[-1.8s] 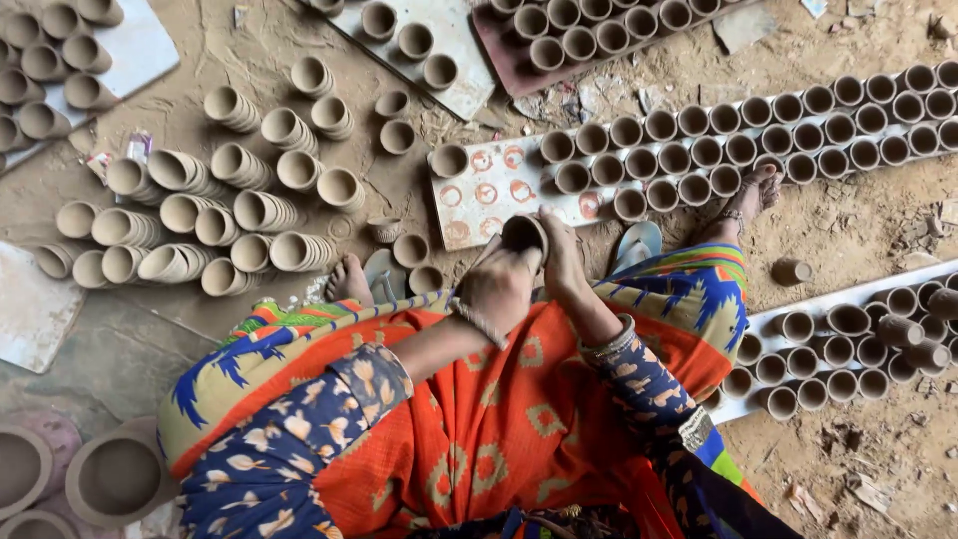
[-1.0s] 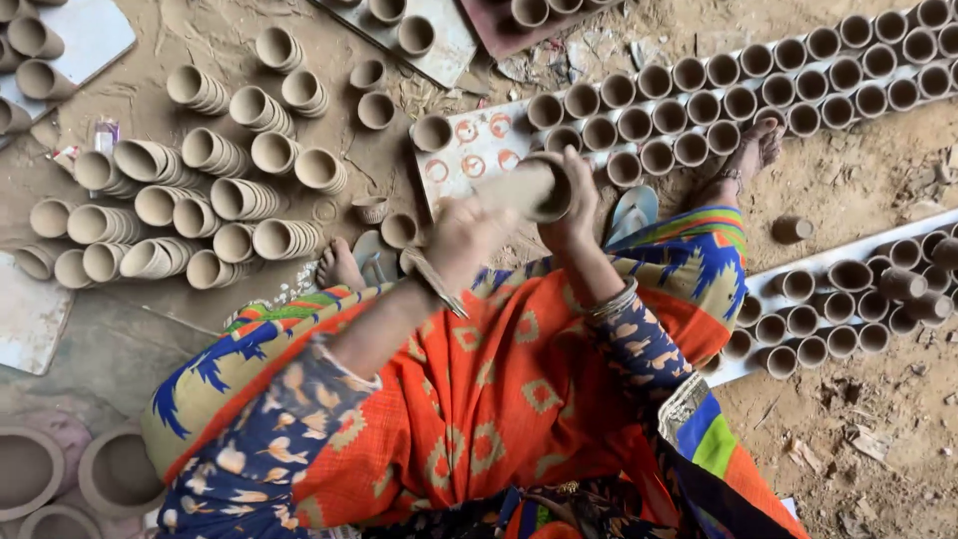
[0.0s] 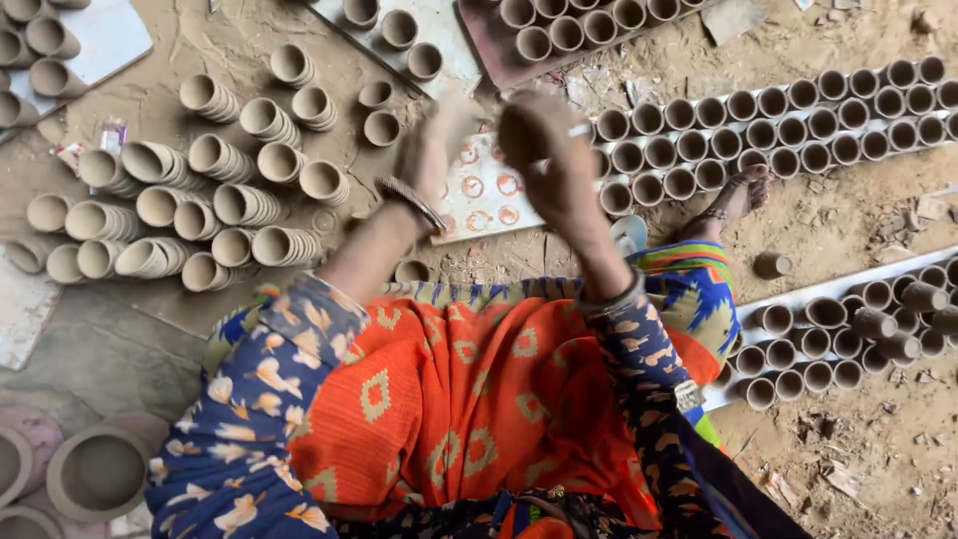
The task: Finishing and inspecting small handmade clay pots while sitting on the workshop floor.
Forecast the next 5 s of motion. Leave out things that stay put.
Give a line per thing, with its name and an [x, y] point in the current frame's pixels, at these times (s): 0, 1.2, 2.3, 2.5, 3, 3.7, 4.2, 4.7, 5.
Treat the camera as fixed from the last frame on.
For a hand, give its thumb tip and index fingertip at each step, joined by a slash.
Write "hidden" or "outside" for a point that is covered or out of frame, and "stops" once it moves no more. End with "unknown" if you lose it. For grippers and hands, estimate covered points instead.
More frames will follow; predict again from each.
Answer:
small patterned clay pot: [524, 135] [526, 171] [519, 190] [524, 171] [547, 178] [525, 192] [528, 188] [532, 183] [546, 173]
flat clay-colored smoothing pad: [449, 132] [477, 203] [457, 184] [475, 183] [508, 149] [449, 147] [455, 189] [488, 141] [497, 181]
left hand: [419, 103]/[407, 102] [460, 162]/[502, 142] [429, 167]/[462, 140] [454, 156]/[490, 137] [515, 172]/[532, 116] [528, 156]/[533, 95] [554, 223]/[562, 170] [475, 120]/[497, 87] [501, 144]/[522, 117]
right hand: [504, 164]/[502, 112] [536, 215]/[553, 128] [558, 205]/[511, 179] [555, 186]/[529, 179] [547, 213]/[546, 183] [516, 229]/[514, 209] [521, 225]/[529, 227] [548, 211]/[540, 189] [543, 210]/[541, 168]

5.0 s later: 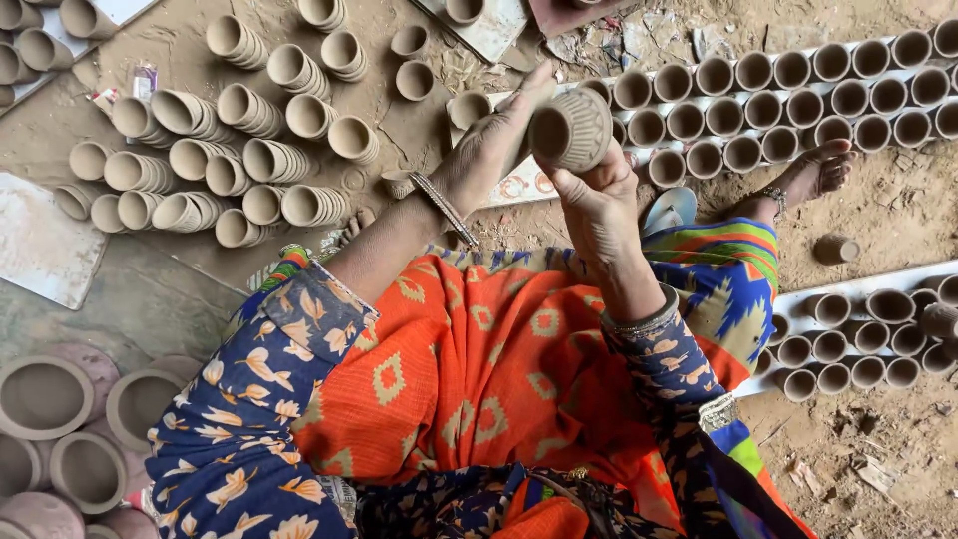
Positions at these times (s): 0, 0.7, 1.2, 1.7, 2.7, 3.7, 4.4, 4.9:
small patterned clay pot: [570, 130] [568, 144] [566, 152] [556, 142] [572, 137] [566, 146] [552, 149] [561, 150]
flat clay-colored smoothing pad: [518, 138] [478, 117] [465, 113] [519, 98] [519, 122] [479, 132] [455, 124] [462, 135]
left hand: [522, 96]/[551, 63] [575, 166]/[599, 105] [561, 135]/[566, 78] [501, 82]/[527, 54] [532, 132]/[550, 95] [559, 184]/[552, 117] [523, 133]/[519, 139] [541, 142]/[551, 100]
right hand: [564, 173]/[566, 124] [560, 176]/[562, 149] [542, 179]/[545, 159] [553, 190]/[552, 165] [579, 162]/[574, 142] [550, 171]/[554, 148] [549, 182]/[553, 156] [545, 186]/[551, 155]

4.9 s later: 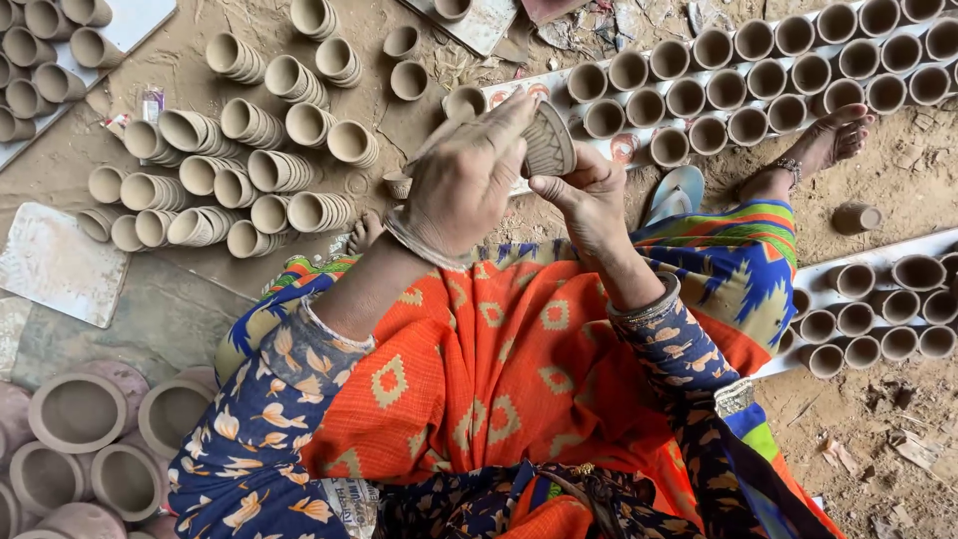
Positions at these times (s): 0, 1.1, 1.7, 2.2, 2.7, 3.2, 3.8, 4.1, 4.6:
small patterned clay pot: [548, 144] [528, 159] [531, 150] [536, 150] [550, 156] hidden hidden hidden [526, 175]
flat clay-colored smoothing pad: [442, 138] [500, 120] [494, 129] [492, 154] [458, 135] [468, 159] [480, 137] [469, 168] [487, 166]
left hand: [522, 139]/[529, 95] [512, 121]/[515, 114] [483, 108]/[507, 108] [493, 120]/[514, 121] [538, 160]/[545, 106] [575, 196]/[583, 132] [543, 134]/[551, 79] [565, 180]/[572, 121] [491, 116]/[521, 88]
right hand: [534, 181]/[538, 149] [523, 197]/[524, 173] [536, 191]/[537, 164] [535, 197]/[535, 156] [538, 194]/[534, 165] [538, 196]/[535, 184] [550, 203]/[532, 185] [542, 195]/[542, 184] [541, 216]/[535, 187]

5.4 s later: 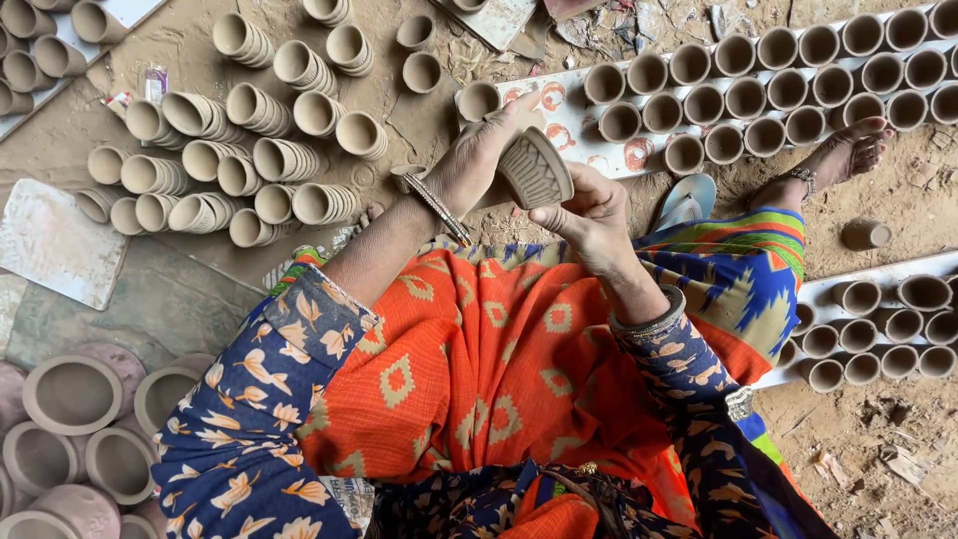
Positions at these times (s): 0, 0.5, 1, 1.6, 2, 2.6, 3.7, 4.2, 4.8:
small patterned clay pot: [534, 169] hidden hidden [527, 186] [553, 151] [556, 175] [563, 140] [550, 172] [548, 163]
flat clay-colored smoothing pad: [501, 157] [491, 157] [480, 157] hidden hidden [463, 131] hidden [460, 127] [485, 152]
left hand: [515, 118]/[539, 87] [581, 201]/[587, 122] [597, 205]/[613, 136] [506, 97]/[518, 57] [520, 91]/[542, 60] [554, 114]/[557, 41] [518, 94]/[543, 49] [555, 113]/[549, 46] [589, 212]/[602, 138]
right hand: [534, 214]/[540, 165] [544, 196]/[540, 174] [542, 201]/[544, 195] [533, 219]/[535, 193] [556, 192]/[560, 152] [540, 206]/[539, 183] [571, 177]/[567, 139] [543, 192]/[543, 180] [551, 184]/[549, 168]

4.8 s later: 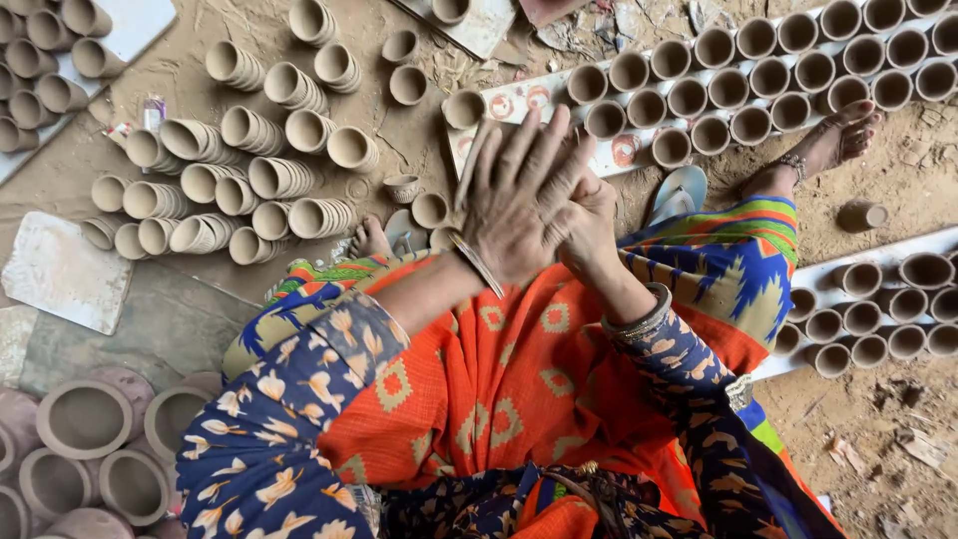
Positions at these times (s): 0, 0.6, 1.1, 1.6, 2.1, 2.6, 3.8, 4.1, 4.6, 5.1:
small patterned clay pot: [535, 166] [531, 156] [544, 150] [540, 155] [536, 159] [533, 164] [554, 152] [555, 167] [544, 165] [534, 164]
flat clay-colored smoothing pad: [473, 159] hidden hidden [483, 144] [478, 131] [436, 136] [451, 141] [463, 137] [487, 167] [453, 162]
left hand: [579, 212]/[588, 139] [466, 90]/[480, 35] [510, 119]/[521, 69] [584, 200]/[584, 121] [577, 169]/[586, 97] [506, 104]/[508, 51] [547, 183]/[549, 110] [556, 179]/[556, 124] [565, 201]/[560, 156] [550, 161]/[536, 123]
right hand: [540, 187]/[537, 171] [570, 167]/[541, 140] [577, 164]/[541, 134] [565, 172]/[550, 144] [570, 161]/[561, 136] [561, 177]/[539, 144] [541, 188]/[543, 159] [542, 185]/[546, 157] stops

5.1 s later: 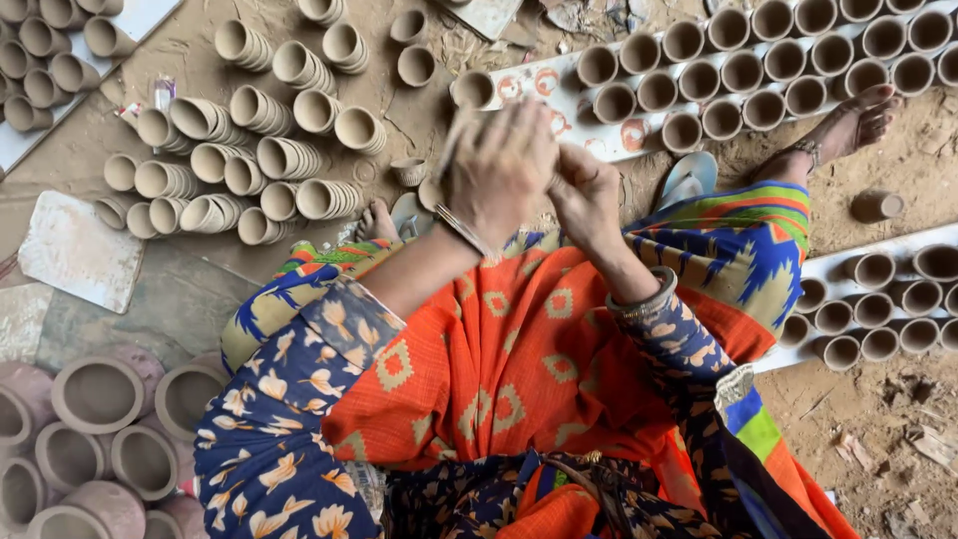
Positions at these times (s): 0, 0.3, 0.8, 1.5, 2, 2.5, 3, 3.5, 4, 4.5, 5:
small patterned clay pot: [536, 149] [529, 148] [552, 146] [528, 166] [512, 179] [535, 162] [552, 158] [544, 158] [536, 158] [543, 154] hidden
flat clay-colored smoothing pad: [454, 147] [494, 110] [445, 137] [449, 152] [471, 167] [493, 181] [449, 148] [480, 162] [493, 131] [500, 120] [453, 153]
left hand: [552, 146]/[539, 107] [487, 88]/[502, 99] [545, 157]/[536, 100] [541, 146]/[528, 104] [498, 123]/[495, 143] [504, 116]/[535, 127] [538, 158]/[536, 100] [569, 193]/[559, 138] [504, 115]/[518, 117] [506, 119]/[521, 104] [536, 138]/[530, 80]
right hand: [543, 164]/[541, 139] [540, 187]/[537, 161] [542, 184]/[540, 157] [536, 182]/[535, 164] [521, 214]/[518, 193] [531, 210]/[535, 165] [535, 199]/[537, 170] [536, 192]/[537, 163] [542, 195]/[541, 174] [540, 198]/[544, 165] [519, 212]/[520, 199]

